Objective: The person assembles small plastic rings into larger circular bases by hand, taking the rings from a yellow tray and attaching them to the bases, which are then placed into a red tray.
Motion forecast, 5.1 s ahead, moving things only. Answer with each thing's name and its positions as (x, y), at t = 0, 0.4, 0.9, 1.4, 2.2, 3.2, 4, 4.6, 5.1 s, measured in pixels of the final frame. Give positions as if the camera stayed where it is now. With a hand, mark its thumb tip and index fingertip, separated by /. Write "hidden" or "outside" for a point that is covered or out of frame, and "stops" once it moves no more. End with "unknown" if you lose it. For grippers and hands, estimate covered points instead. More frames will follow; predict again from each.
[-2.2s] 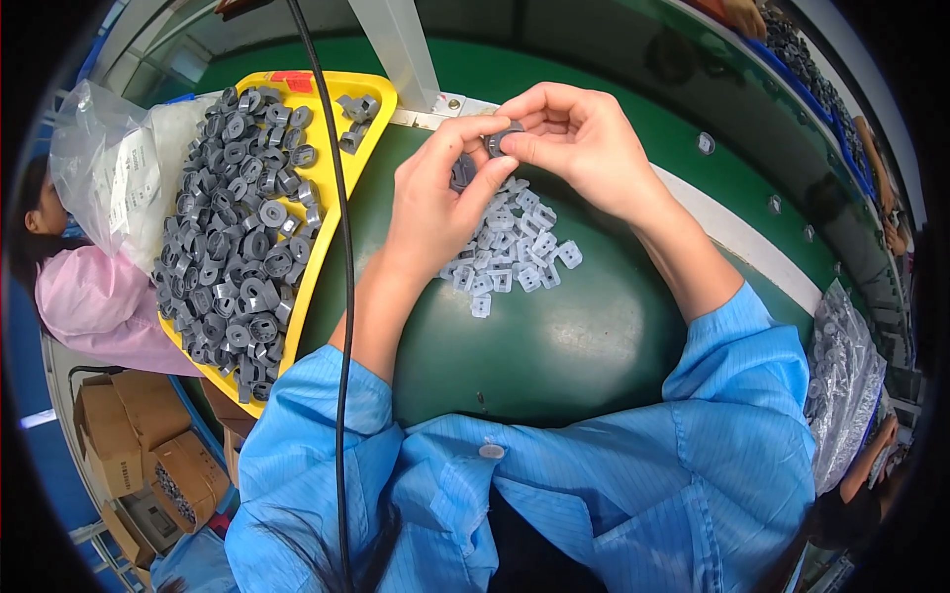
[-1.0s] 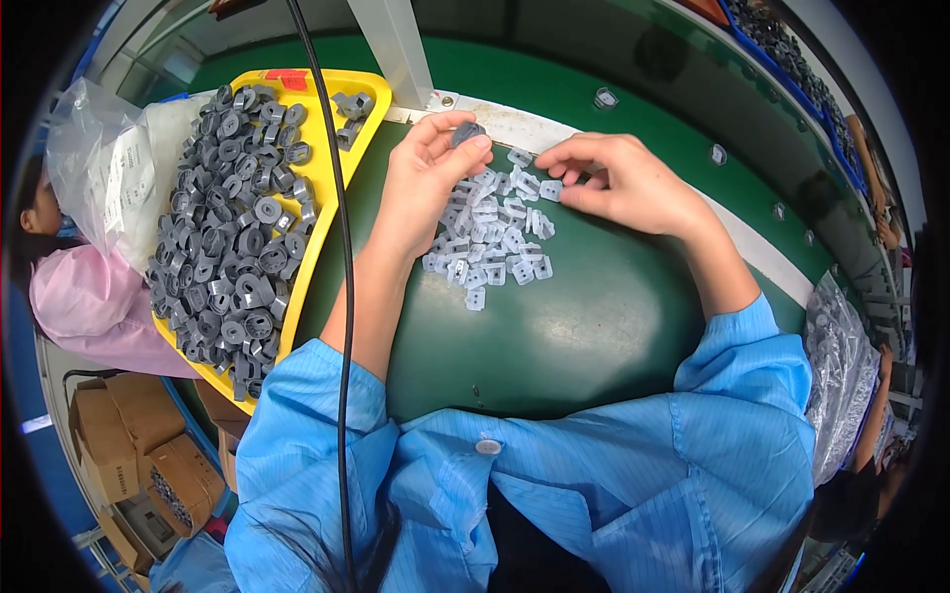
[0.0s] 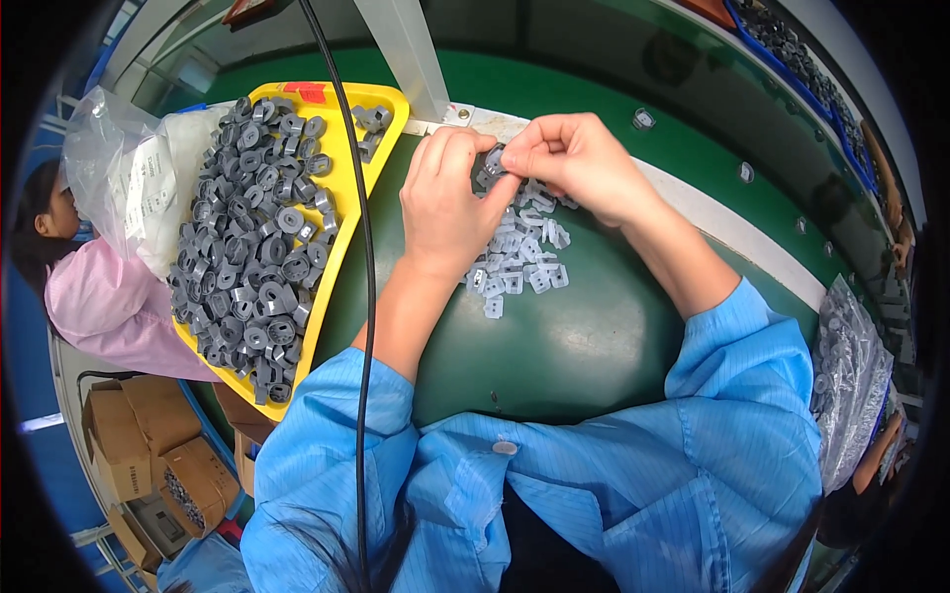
dark gray round plastic base: (491, 162) (511, 173) (531, 201) (504, 166) (524, 176) (655, 106) stops
dark gray round plastic base: hidden hidden hidden hidden hidden (363, 130) (430, 116) (509, 151) (509, 154)
small pale plastic insert: (497, 159) (509, 170) (530, 200) (507, 166) hidden hidden hidden hidden hidden
small pale plastic insert: hidden hidden hidden hidden hidden (568, 195) (559, 164) (560, 169) (514, 154)
left hand: (510, 173)/(490, 148) (522, 180)/(502, 150) (531, 219)/(538, 184) (526, 183)/(510, 146) (552, 195)/(538, 157) (372, 141)/(370, 116) (435, 137)/(423, 98) (519, 171)/(498, 131) (524, 174)/(515, 134)
right hand: (503, 162)/(512, 164) (511, 158)/(504, 158) (535, 207)/(533, 198) (524, 158)/(507, 149) (536, 171)/(529, 153) (579, 200)/(561, 169) (560, 180)/(562, 160) (562, 178)/(573, 162) (525, 160)/(527, 150)

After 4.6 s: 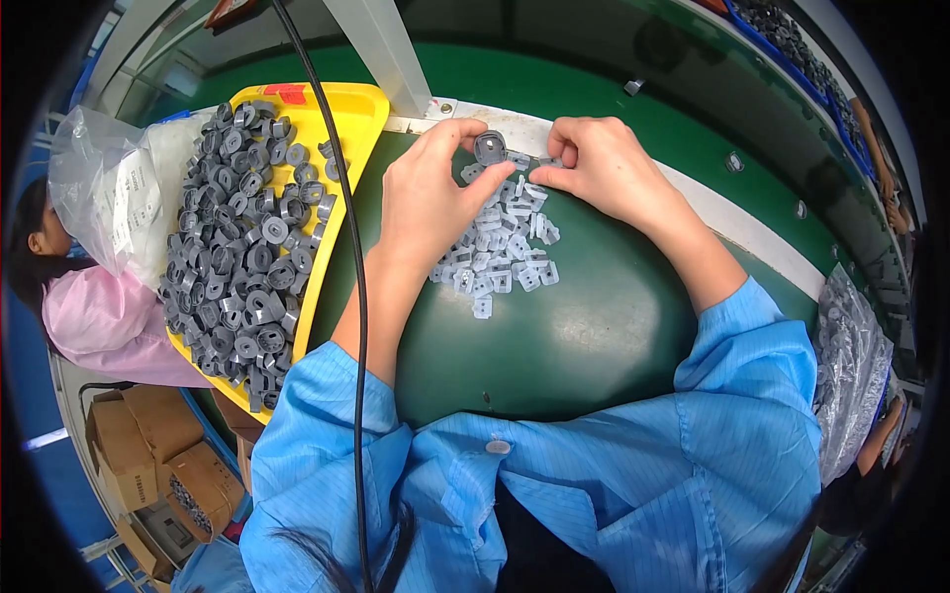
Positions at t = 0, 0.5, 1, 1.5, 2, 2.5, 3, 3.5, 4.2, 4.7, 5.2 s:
dark gray round plastic base: (490, 147) (489, 150) (493, 149) (503, 161) (505, 165) (562, 111) (606, 95) stops
dark gray round plastic base: hidden hidden hidden hidden hidden hidden (434, 163) (476, 136) (484, 148) (490, 155) (507, 182)
dark gray round plastic base: hidden hidden hidden hidden hidden hidden hidden hidden (460, 175) (477, 184) (479, 194)
small pale plastic insert: (546, 162) (496, 149) (494, 148) (502, 160) (504, 164) hidden hidden hidden hidden hidden hidden
small pale plastic insert: (520, 160) (520, 160) (520, 160) (520, 160) (520, 160) (520, 160) (517, 158) (495, 136) (488, 147) hidden hidden
left hand: (503, 166)/(480, 126) (508, 169)/(497, 128) (507, 171)/(497, 125) (521, 181)/(513, 133) (515, 192)/(510, 142) (496, 168)/(466, 111) (465, 174)/(423, 142) (467, 134)/(463, 100) (506, 167)/(475, 133) (516, 168)/(488, 134) (520, 199)/(513, 161)
right hand: (548, 171)/(560, 154) (508, 155)/(511, 144) (503, 151)/(514, 143) (508, 151)/(505, 147) (521, 152)/(506, 143) (563, 115)/(565, 109) (536, 171)/(515, 154) (508, 130)/(499, 132) (498, 148)/(506, 145) (501, 147)/(495, 144) (522, 184)/(514, 173)

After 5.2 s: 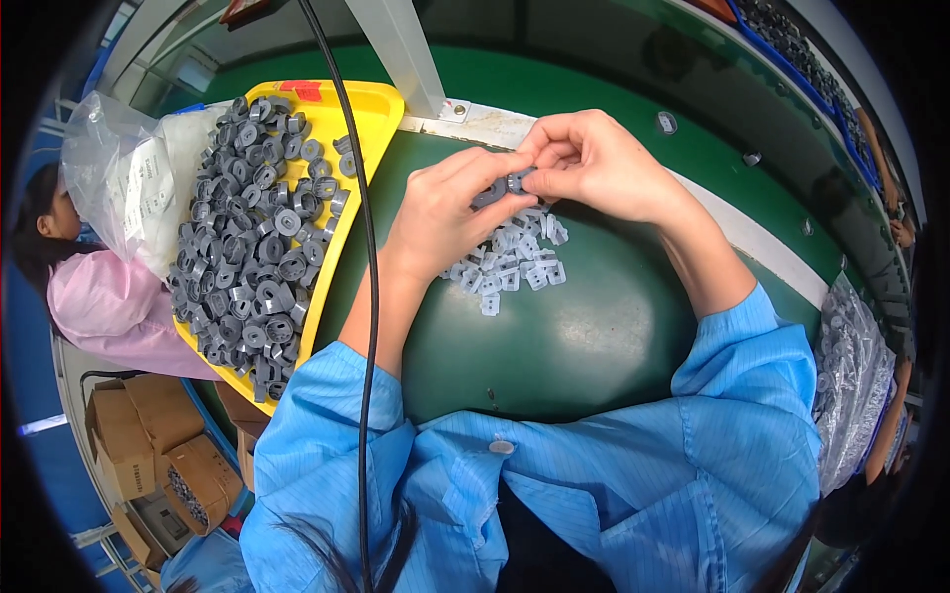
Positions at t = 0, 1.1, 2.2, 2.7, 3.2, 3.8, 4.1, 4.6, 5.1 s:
dark gray round plastic base: (520, 181) (591, 100) (714, 165) stops
dark gray round plastic base: (490, 193) (434, 144) (496, 153) (520, 166) (529, 164) (599, 93) (623, 103) (673, 129) (673, 129)
dark gray round plastic base: hidden hidden hidden hidden hidden hidden (355, 131) (447, 113) (490, 146)
small pale plastic insert: hidden hidden (497, 151) (515, 166) (522, 164) hidden hidden hidden hidden
small pale plastic insert: hidden hidden hidden hidden hidden (491, 162) (491, 162) (515, 155) (496, 132)
left hand: (530, 199)/(525, 162) (433, 124)/(446, 112) (513, 163)/(496, 129) (522, 176)/(515, 138) (526, 191)/(527, 149) (354, 140)/(324, 121) (359, 139)/(351, 122) (451, 118)/(458, 114) (502, 161)/(490, 142)
right hand: (533, 184)/(525, 174) (567, 107)/(571, 92) (509, 152)/(515, 144) (521, 150)/(515, 149) (533, 162)/(516, 149) (600, 91)/(601, 70) (549, 116)/(542, 106) (519, 160)/(513, 142) (505, 125)/(502, 127)

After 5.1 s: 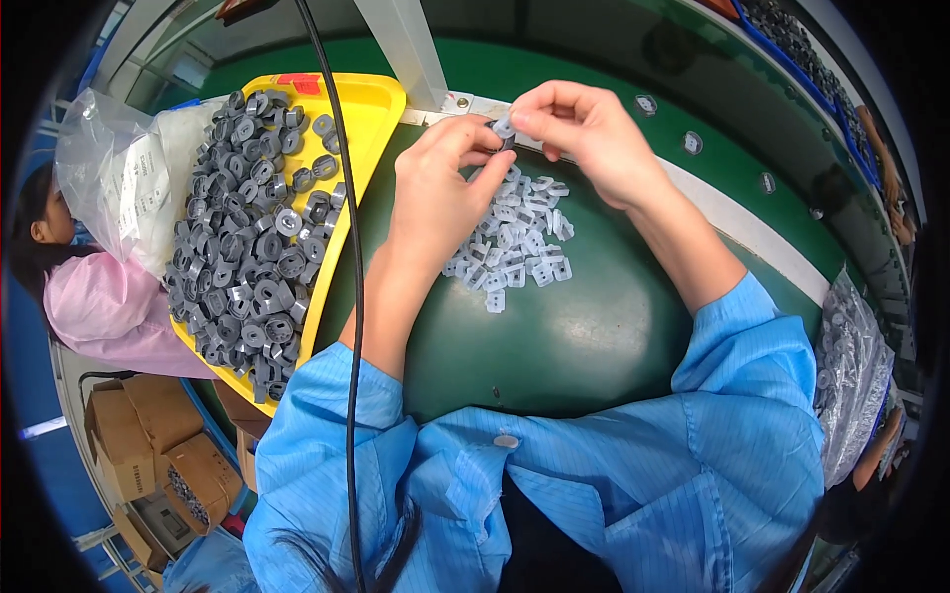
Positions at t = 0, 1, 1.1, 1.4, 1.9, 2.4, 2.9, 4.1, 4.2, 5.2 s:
dark gray round plastic base: (497, 139) (519, 168) (521, 167) (529, 185) (511, 161) (572, 128) hidden (627, 98) stops
dark gray round plastic base: hidden hidden hidden hidden hidden hidden hidden (457, 96) (461, 99) (502, 119)
bunch of dark gray plastic bases: hidden hidden hidden hidden hidden hidden hidden (424, 135) (428, 137) (467, 149)
small pale plastic insert: (505, 126) (520, 168) (522, 167) (518, 165) (511, 161) hidden hidden hidden hidden hidden
left hand: (509, 155)/(497, 136) (515, 180)/(521, 141) (515, 184)/(526, 146) (518, 197)/(541, 164) (515, 179)/(514, 142) (496, 166)/(496, 126) (339, 172)/(326, 134) (465, 114)/(458, 112) (468, 117)/(460, 113) (505, 144)/(492, 105)
right hand: (513, 119)/(509, 121) (526, 150)/(522, 151) (528, 154)/(524, 153) (535, 188)/(533, 176) (522, 146)/(510, 131) (578, 122)/(576, 114) (585, 90)/(583, 63) (502, 164)/(525, 154) (504, 166)/(527, 154) (511, 114)/(518, 92)

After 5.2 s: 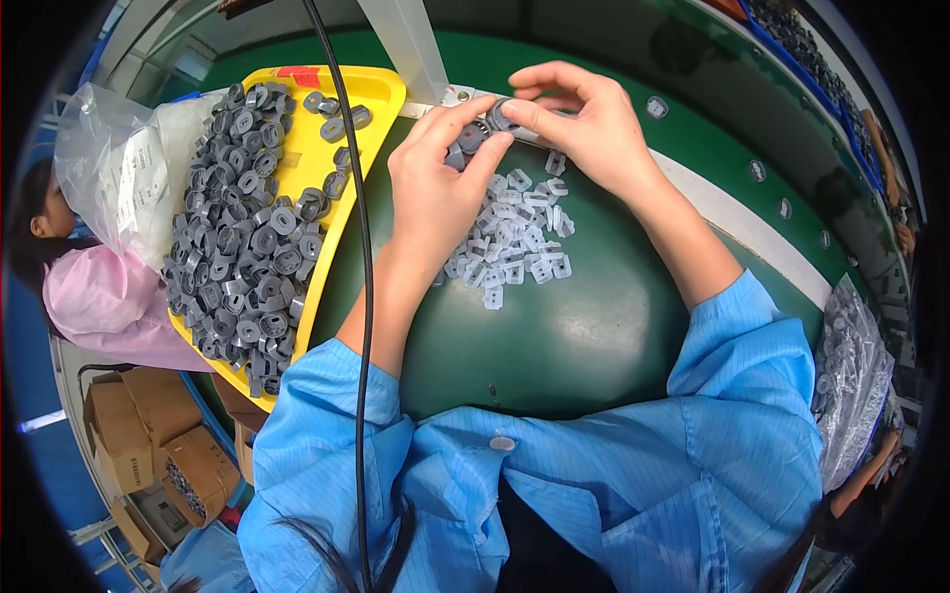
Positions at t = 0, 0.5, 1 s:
dark gray round plastic base: (502, 114) (518, 142) (519, 131)
left hand: (505, 140)/(492, 99) (509, 164)/(515, 123) (514, 157)/(503, 121)
right hand: (511, 109)/(519, 87) (526, 148)/(518, 135) (524, 145)/(521, 126)

